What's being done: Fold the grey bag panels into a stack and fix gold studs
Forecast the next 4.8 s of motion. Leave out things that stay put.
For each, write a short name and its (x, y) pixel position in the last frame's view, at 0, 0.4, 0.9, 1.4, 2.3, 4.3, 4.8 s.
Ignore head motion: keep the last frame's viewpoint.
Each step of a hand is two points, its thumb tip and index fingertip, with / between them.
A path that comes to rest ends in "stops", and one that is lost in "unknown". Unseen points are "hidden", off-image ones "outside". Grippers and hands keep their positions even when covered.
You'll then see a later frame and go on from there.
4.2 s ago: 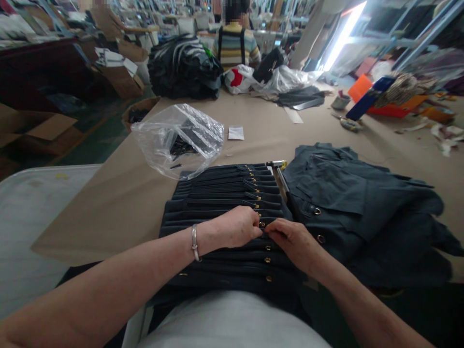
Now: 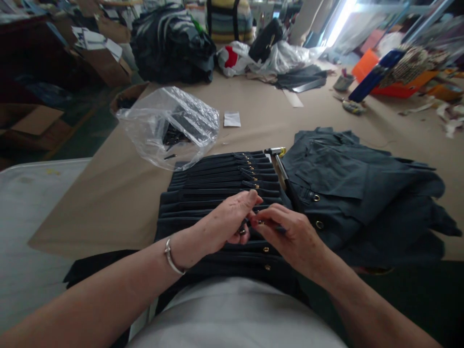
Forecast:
left hand: (260, 192)/(263, 205) (257, 185)/(265, 204) (272, 236)/(263, 248) (264, 242)/(255, 252) (261, 197)/(264, 209) (224, 202)/(216, 211) unknown
right hand: (259, 225)/(256, 224) (250, 219)/(243, 221) (274, 236)/(264, 237) (276, 247)/(268, 250) (247, 232)/(243, 234) unknown

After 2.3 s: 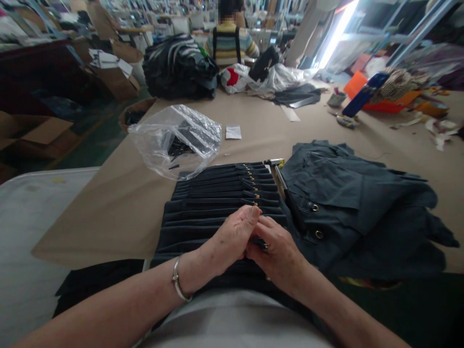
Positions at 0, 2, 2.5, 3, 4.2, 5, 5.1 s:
yellow and black mallet: (281, 178) (281, 178) (281, 178) (281, 178) (269, 178) (273, 178) (284, 175)
left hand: (261, 207)/(264, 218) (227, 211)/(219, 220) unknown

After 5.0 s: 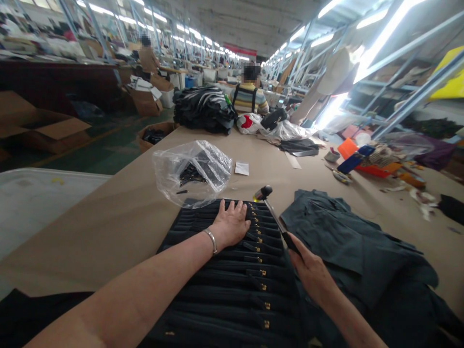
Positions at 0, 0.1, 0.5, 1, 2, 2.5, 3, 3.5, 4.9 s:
stack of dark grey panels with gold studs: (225, 271) (225, 271) (225, 271) (225, 271) (225, 271) (225, 271) (225, 271) (225, 271) (224, 258)
yellow and black mallet: (279, 223) (290, 223) (297, 230) (281, 244) (295, 267) (287, 261) (298, 272) (313, 287) (279, 232)
left hand: (250, 221)/(247, 206) (250, 221)/(246, 206) (250, 221)/(246, 206) (250, 221)/(247, 206) (263, 252)/(257, 228) (256, 257)/(255, 234) (255, 257)/(255, 234) (254, 256)/(254, 234) (262, 255)/(256, 228)
right hand: (291, 250)/(286, 234) (294, 253)/(290, 235) (298, 261)/(295, 243) (299, 274)/(294, 255) (309, 308)/(302, 284) (309, 302)/(301, 278) (315, 319)/(308, 296) (329, 346)/(320, 316) (271, 247)/(272, 246)

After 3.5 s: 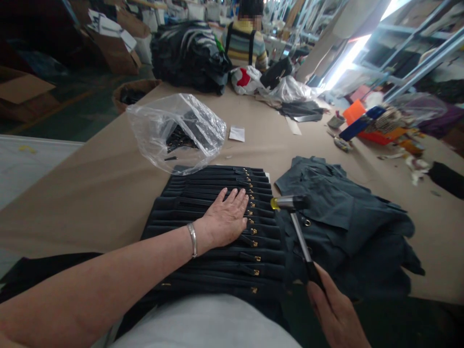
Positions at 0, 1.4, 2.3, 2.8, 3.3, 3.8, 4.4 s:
stack of dark grey panels with gold studs: (214, 230) (216, 218) (212, 217) stops
yellow and black mallet: (302, 241) (273, 192) (274, 221) (278, 229) (297, 243) (305, 270) (288, 201)
right hand: (309, 283)/(305, 262) (264, 208)/(265, 207) (292, 248)/(286, 239) (294, 263)/(288, 254) (305, 286)/(299, 273) (308, 313)/(300, 294) (307, 227)/(301, 211)

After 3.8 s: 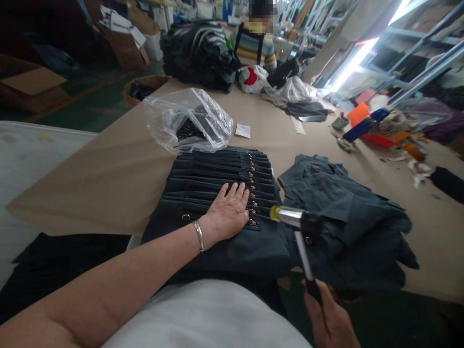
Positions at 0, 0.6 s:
yellow and black mallet: (304, 257) (290, 195)
right hand: (305, 294)/(299, 279) (307, 219)/(301, 205)

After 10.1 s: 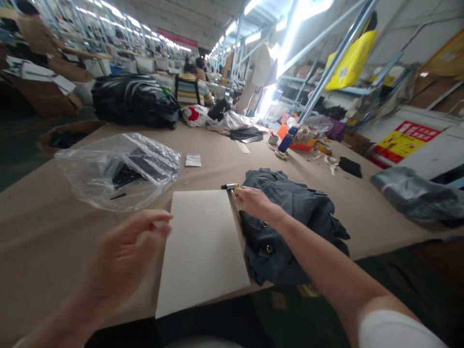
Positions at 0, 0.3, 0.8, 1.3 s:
loose grey fabric panel: (294, 217) (293, 214) (296, 205) (290, 215)
right hand: (233, 204)/(233, 202) (259, 205)/(257, 207) (308, 178)/(305, 178) (269, 208)/(267, 193)

